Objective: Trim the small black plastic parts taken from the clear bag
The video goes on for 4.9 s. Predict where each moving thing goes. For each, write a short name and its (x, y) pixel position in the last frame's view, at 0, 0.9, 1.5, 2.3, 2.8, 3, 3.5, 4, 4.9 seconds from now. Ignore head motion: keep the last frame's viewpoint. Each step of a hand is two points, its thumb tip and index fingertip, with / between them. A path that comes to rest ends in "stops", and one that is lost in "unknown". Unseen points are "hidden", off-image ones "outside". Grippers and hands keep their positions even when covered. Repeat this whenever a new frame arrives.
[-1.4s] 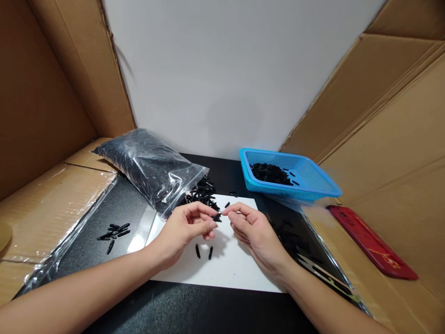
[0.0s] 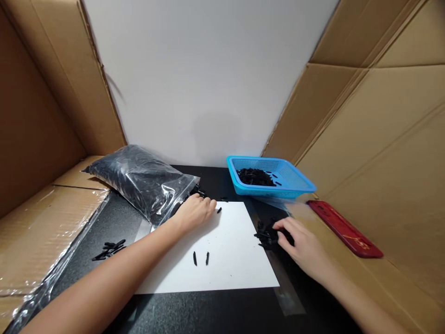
handful of black plastic parts: (202, 194) (189, 214) (191, 225) (196, 240) (201, 243) (197, 236) (194, 227) (191, 219) (195, 224)
left hand: (211, 209)/(210, 216) (195, 201)/(199, 206) (200, 199)/(203, 218) (213, 212)/(213, 226) (220, 219)/(213, 234) (215, 213)/(215, 227) (191, 255)/(202, 259) (207, 217)/(202, 224) (216, 218)/(208, 229)
right hand: (279, 231)/(275, 233) (215, 214)/(209, 216) (201, 221)/(198, 226) (220, 220)/(219, 220) (221, 222)/(219, 226) (224, 219)/(223, 221) (227, 214)/(227, 223) (222, 217)/(223, 218) (227, 213)/(230, 230)

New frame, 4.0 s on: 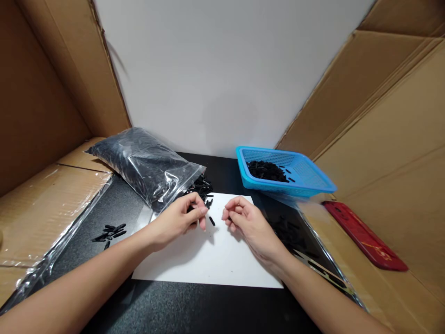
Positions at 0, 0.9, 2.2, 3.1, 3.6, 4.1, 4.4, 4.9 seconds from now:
handful of black plastic parts: (191, 210) (195, 215) (193, 214) (197, 218) (200, 223) (203, 226) (201, 220) (202, 224)
small black plastic part: hidden hidden (214, 216) (220, 214) (219, 217) (220, 220) stops
left hand: (209, 209)/(203, 215) (219, 211)/(209, 222) (218, 209)/(207, 218) (222, 214)/(215, 222) (220, 218)/(219, 227) (220, 222)/(219, 235) (225, 215)/(218, 224) (224, 217)/(221, 227)
right hand: (225, 209)/(226, 211) (232, 206)/(233, 225) (234, 203)/(236, 212) (226, 214)/(222, 213) (226, 218)/(218, 218) (228, 219)/(219, 226) (235, 213)/(229, 216) (227, 217)/(225, 222)

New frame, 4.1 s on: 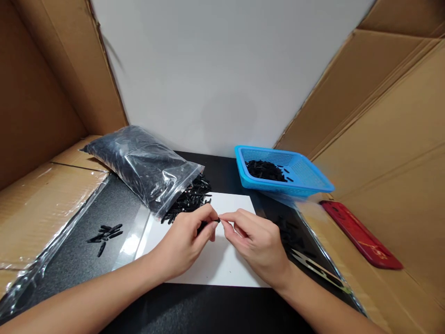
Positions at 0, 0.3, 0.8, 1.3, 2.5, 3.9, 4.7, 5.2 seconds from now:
left hand: (218, 222)/(217, 235) (224, 216)/(217, 224) (222, 218)/(219, 227) (216, 233)/(216, 242) (221, 219)/(215, 231) (224, 215)/(215, 226) (223, 218)/(217, 229) (219, 223)/(217, 235)
right hand: (227, 219)/(217, 226) (234, 213)/(228, 216) (226, 218)/(224, 222) (227, 225)/(226, 233) (229, 221)/(224, 228) (230, 220)/(220, 222) stops

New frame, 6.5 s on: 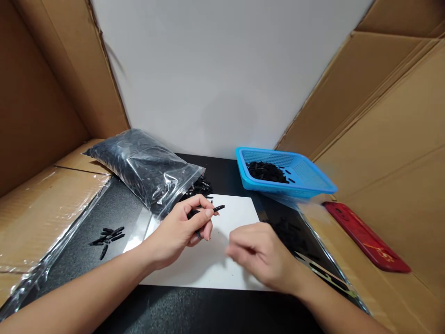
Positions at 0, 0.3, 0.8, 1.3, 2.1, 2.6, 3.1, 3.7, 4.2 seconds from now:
handful of black plastic parts: (194, 215) (200, 221) (196, 228) (191, 212) (188, 211) (194, 215) (199, 229) (198, 221) (203, 234)
small black plastic part: (219, 208) (221, 218) (225, 217) hidden hidden hidden hidden hidden hidden
small black plastic part: hidden hidden hidden hidden (208, 209) (215, 212) (220, 218) (222, 218) (228, 213)
left hand: (217, 207)/(210, 217) (221, 217)/(216, 226) (215, 221)/(218, 216) (216, 206)/(213, 211) (213, 207)/(211, 206) (215, 213)/(212, 211) (216, 209)/(218, 220) (221, 211)/(215, 226) (218, 214)/(224, 225)
right hand: (225, 241)/(235, 261) (227, 211)/(228, 220) (229, 217)/(226, 219) (238, 213)/(243, 222) (221, 251)/(220, 269) (225, 216)/(219, 211) (225, 219)/(218, 219) (226, 220)/(221, 217) (231, 212)/(228, 215)

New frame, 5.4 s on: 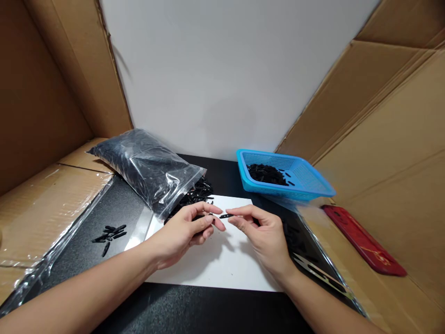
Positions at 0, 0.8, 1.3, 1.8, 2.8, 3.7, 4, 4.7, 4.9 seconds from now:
handful of black plastic parts: (199, 219) (195, 219) (196, 220) (198, 233) (196, 219) (196, 228) (196, 229) (197, 224) (200, 230)
small black plastic part: hidden (219, 217) (222, 218) (224, 215) (230, 216) hidden hidden hidden hidden
small black plastic part: hidden hidden hidden hidden (218, 219) (212, 213) (213, 214) (223, 220) (227, 216)
left hand: (220, 217)/(222, 214) (221, 211)/(218, 216) (223, 216)/(218, 218) (215, 216)/(218, 211) (224, 214)/(216, 224) (217, 208)/(214, 218) (218, 209)/(215, 221) (205, 209)/(218, 213) (212, 212)/(220, 212)
right hand: (227, 216)/(225, 214) (235, 205)/(238, 219) (227, 218)/(220, 216) (232, 216)/(225, 214) (234, 204)/(238, 221) (231, 207)/(224, 203) (230, 209)/(228, 226) (224, 219)/(221, 220) (229, 212)/(227, 220)

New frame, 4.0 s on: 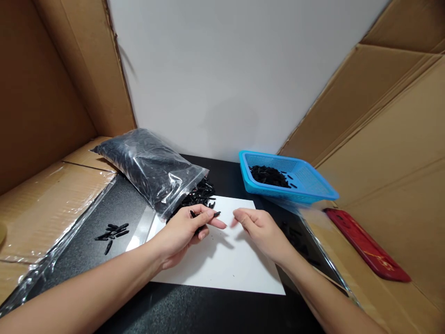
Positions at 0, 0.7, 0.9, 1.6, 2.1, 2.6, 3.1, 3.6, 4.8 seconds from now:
handful of black plastic parts: (199, 229) (199, 224) (203, 230) (208, 244) (214, 247) (211, 245) (203, 222) (204, 228) (199, 218)
small black plastic part: (216, 214) (225, 220) (230, 217) (229, 218) hidden hidden hidden hidden hidden
small black plastic part: hidden hidden hidden (225, 236) (233, 257) (226, 233) (223, 222) (228, 217) hidden
left hand: (221, 209)/(218, 221) (208, 209)/(220, 213) (215, 213)/(222, 213) (230, 228)/(244, 219) (242, 247)/(249, 235) (230, 226)/(234, 221) (227, 219)/(215, 223) (219, 207)/(224, 209) (225, 214)/(221, 225)
right hand: (233, 210)/(230, 226) (227, 220)/(224, 221) (232, 213)/(230, 220) (233, 214)/(233, 222) (262, 191)/(267, 201) (246, 194)/(245, 208) (226, 225)/(220, 220) (231, 216)/(230, 220) (226, 222)/(224, 217)

